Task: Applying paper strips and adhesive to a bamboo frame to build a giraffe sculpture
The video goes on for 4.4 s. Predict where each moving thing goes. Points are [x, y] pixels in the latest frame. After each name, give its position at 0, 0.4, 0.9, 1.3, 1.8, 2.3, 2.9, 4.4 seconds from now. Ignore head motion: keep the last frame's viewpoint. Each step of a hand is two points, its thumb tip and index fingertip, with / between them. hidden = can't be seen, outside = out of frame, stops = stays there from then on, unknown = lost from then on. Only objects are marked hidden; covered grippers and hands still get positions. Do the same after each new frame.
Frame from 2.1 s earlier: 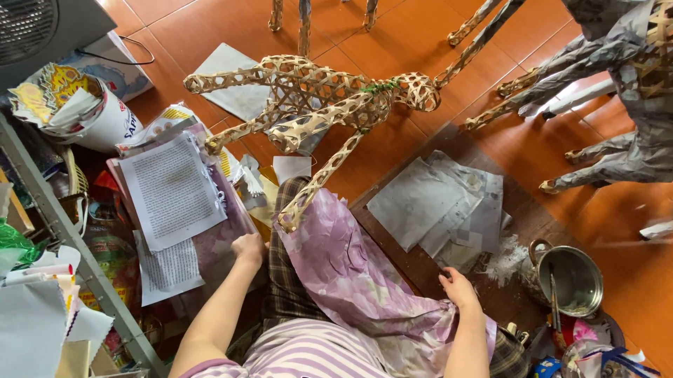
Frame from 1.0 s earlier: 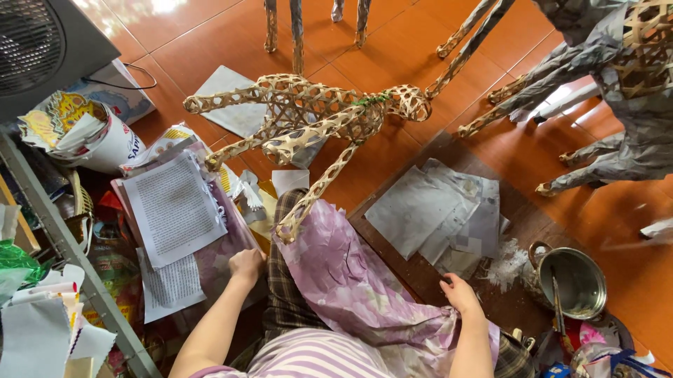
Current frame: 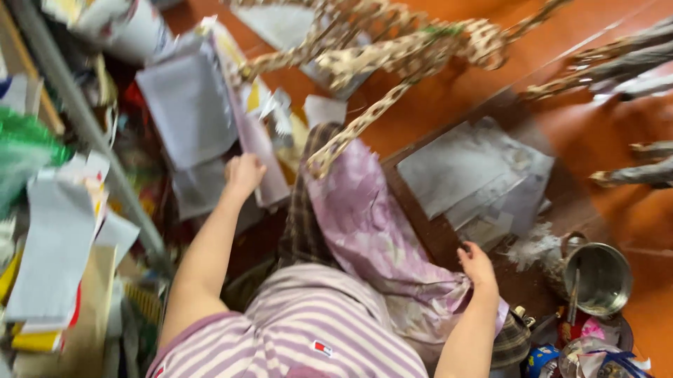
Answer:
plain grey paper sheet: [452, 170] [452, 170] [452, 170] [452, 170] [452, 170] [452, 170] [452, 170] [438, 207]
stack of purple and printed papers: [210, 121] [211, 121] [211, 121] [219, 147] stops
left hand: [263, 169]/[257, 170] [246, 165]/[251, 161] [269, 168]/[270, 166] [299, 172]/[282, 145] [279, 176]/[285, 168] [421, 219]/[435, 220] [397, 259]/[400, 253] [405, 169]/[390, 178]
right hand: [458, 251]/[462, 245] [462, 250]/[467, 243] [461, 250]/[465, 244] [461, 249]/[465, 242] [467, 255]/[472, 249] [449, 268]/[453, 264] [443, 242]/[448, 236] [420, 241]/[419, 237]

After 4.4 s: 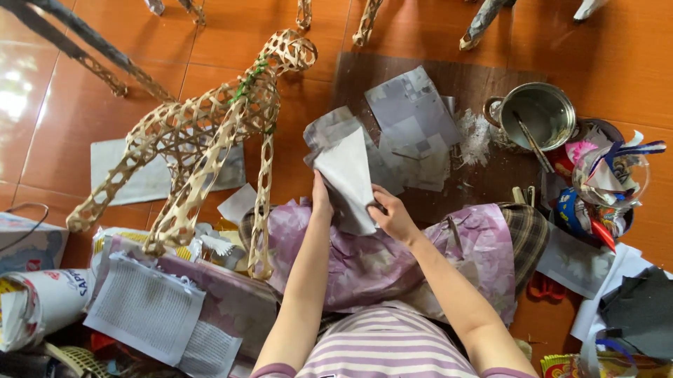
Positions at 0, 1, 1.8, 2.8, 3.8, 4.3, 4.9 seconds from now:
plain grey paper sheet: [347, 178] [351, 206] [356, 259] [422, 153] [443, 168] stops
mottled grey paper sheet: hidden hidden [355, 182] [320, 155] [371, 178] [385, 200] [412, 120]
grey paper sheet with checkered edge: [328, 131] [362, 175] [329, 159] [323, 187] [341, 174] [350, 167] [306, 136]
left hand: [315, 163]/[319, 173] [322, 161]/[322, 165] [336, 190]/[325, 176] [294, 174]/[296, 171] [308, 174]/[332, 174] [337, 186]/[340, 183] [297, 169]/[306, 165]
right hand: [367, 211]/[364, 208] [383, 269]/[381, 264] [388, 316]/[389, 313] [446, 192]/[453, 175] [406, 180]/[406, 184] [414, 211]/[413, 200] [437, 133]/[436, 125]

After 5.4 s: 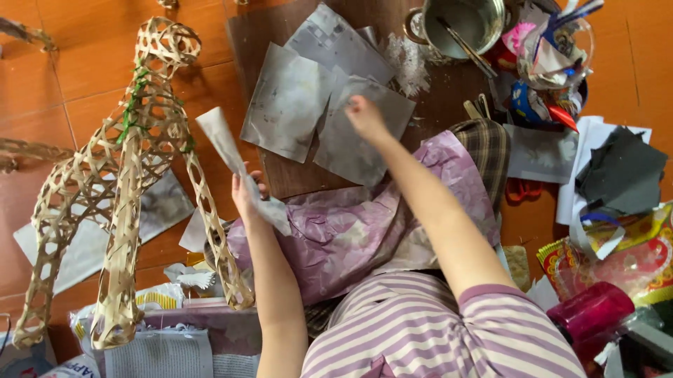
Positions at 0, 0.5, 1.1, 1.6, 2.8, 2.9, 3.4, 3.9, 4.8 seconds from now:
plain grey paper sheet: [363, 134] [363, 134] [388, 130] [440, 69] [352, 267] [326, 264] [248, 320] [269, 284] [283, 241]
grey paper sheet with checkered edge: [240, 168] [302, 129] [296, 120] [309, 116] stops
left hand: [240, 171]/[240, 165] [262, 139]/[264, 137] [253, 124]/[237, 118] [272, 122]/[262, 116] [334, 185]/[347, 178] [307, 187]/[332, 173] [274, 199]/[259, 180] [277, 219]/[267, 203] [313, 208]/[309, 203]
right hand: [346, 111]/[350, 99] [394, 100]/[402, 86] [383, 114]/[385, 109] [417, 102]/[416, 92] [380, 166]/[379, 145] [350, 196]/[357, 172] [368, 198]/[372, 174] [372, 189]/[384, 154] [356, 164]/[338, 143]

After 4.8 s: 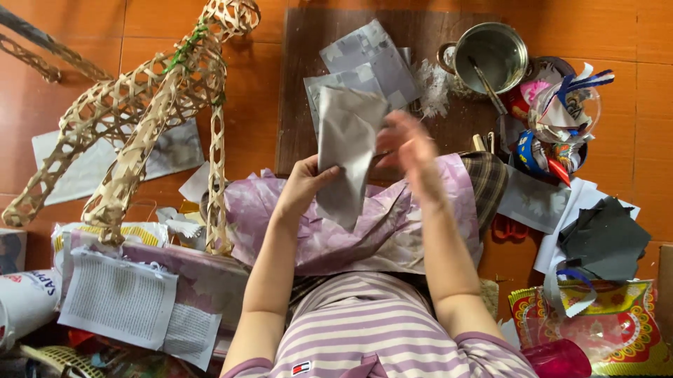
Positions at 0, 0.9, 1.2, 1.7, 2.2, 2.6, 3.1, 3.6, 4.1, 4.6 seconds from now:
red-handled scissors: [509, 230] [509, 230] [509, 230] [547, 267] [402, 217] [382, 223] [376, 220] [380, 231] [353, 227] [285, 189]
plain grey paper sheet: [347, 152] [305, 123] [307, 126] [318, 120] [325, 135] [334, 167] [341, 162] [331, 162] [359, 154] [258, 129]
left hand: [342, 173]/[339, 168] [321, 162]/[318, 157] [319, 159]/[316, 156] [326, 158]/[329, 155] [321, 182]/[315, 180] [309, 198]/[308, 198] [328, 203]/[325, 202] [331, 198]/[325, 188] [330, 174]/[326, 172] [260, 153]/[262, 160]
right hand: [403, 131]/[386, 112] [450, 162]/[446, 163] [505, 215]/[517, 210] [543, 275]/[544, 262] [394, 236]/[383, 209] [370, 235]/[366, 216] [367, 221]/[357, 208] [355, 223]/[353, 204] [341, 209]/[343, 213] [284, 182]/[287, 179]

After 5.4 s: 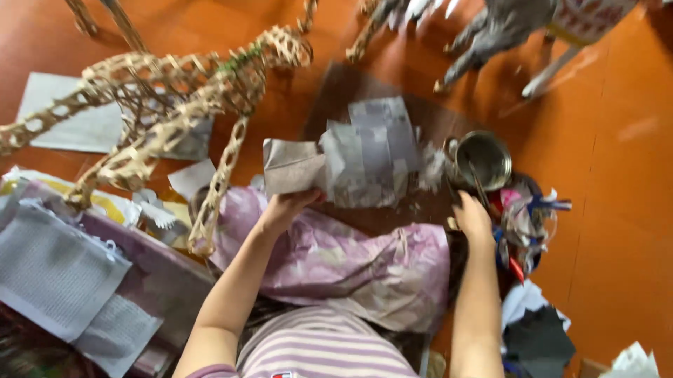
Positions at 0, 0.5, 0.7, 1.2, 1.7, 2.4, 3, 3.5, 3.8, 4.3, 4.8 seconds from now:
red-handled scissors: [427, 232] [487, 242] stops
thin glue brush: [478, 187] [478, 187] [478, 187] [478, 187] [478, 187] [491, 192] [387, 191] [398, 214] [418, 227] [405, 178] [414, 174]
plain grey paper sheet: [321, 168] [330, 183] [332, 184] [344, 175] [382, 170] [367, 180] [358, 185] stops
left hand: [326, 191]/[325, 194] [325, 201]/[325, 203] [322, 199]/[323, 199] [305, 186]/[305, 167] [338, 159]/[338, 164] [341, 180]/[338, 175] [356, 216]/[360, 195] [352, 210]/[359, 192] [350, 210]/[359, 192] [349, 207]/[358, 190] [348, 204]/[356, 192]
right hand: [453, 209]/[457, 196] [381, 191]/[389, 177] [379, 194]/[385, 189] [396, 190]/[397, 195] [449, 163]/[458, 151] [497, 205]/[496, 207] [402, 225]/[397, 205] [414, 254]/[407, 233] [428, 255]/[423, 243] [408, 213]/[410, 199] [424, 200]/[424, 197]

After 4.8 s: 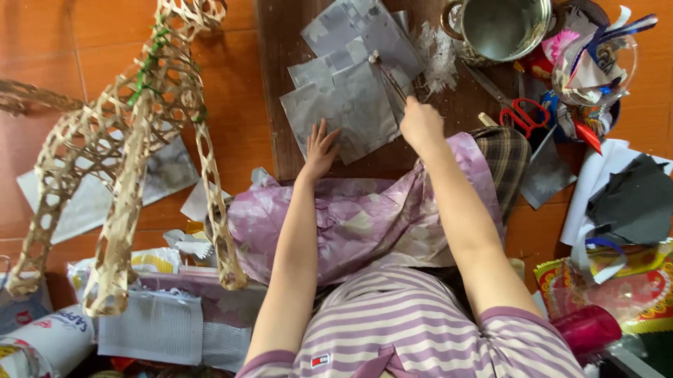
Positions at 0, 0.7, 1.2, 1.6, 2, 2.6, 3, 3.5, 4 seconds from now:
thin glue brush: [390, 81] [467, 86] [306, 128] [313, 175] [337, 155] [369, 148] [324, 134] [308, 126] [287, 131]
left hand: [338, 148]/[340, 130] [304, 157]/[293, 150] [301, 161]/[300, 148] [292, 158]/[294, 144] [304, 164]/[287, 146] stops
right hand: [412, 110]/[412, 103] [472, 126]/[466, 117] [351, 161]/[330, 139] [363, 197]/[339, 186] [370, 176]/[365, 166] [388, 161]/[385, 159] [353, 151]/[348, 154] [333, 141]/[332, 137] [320, 151]/[319, 142]

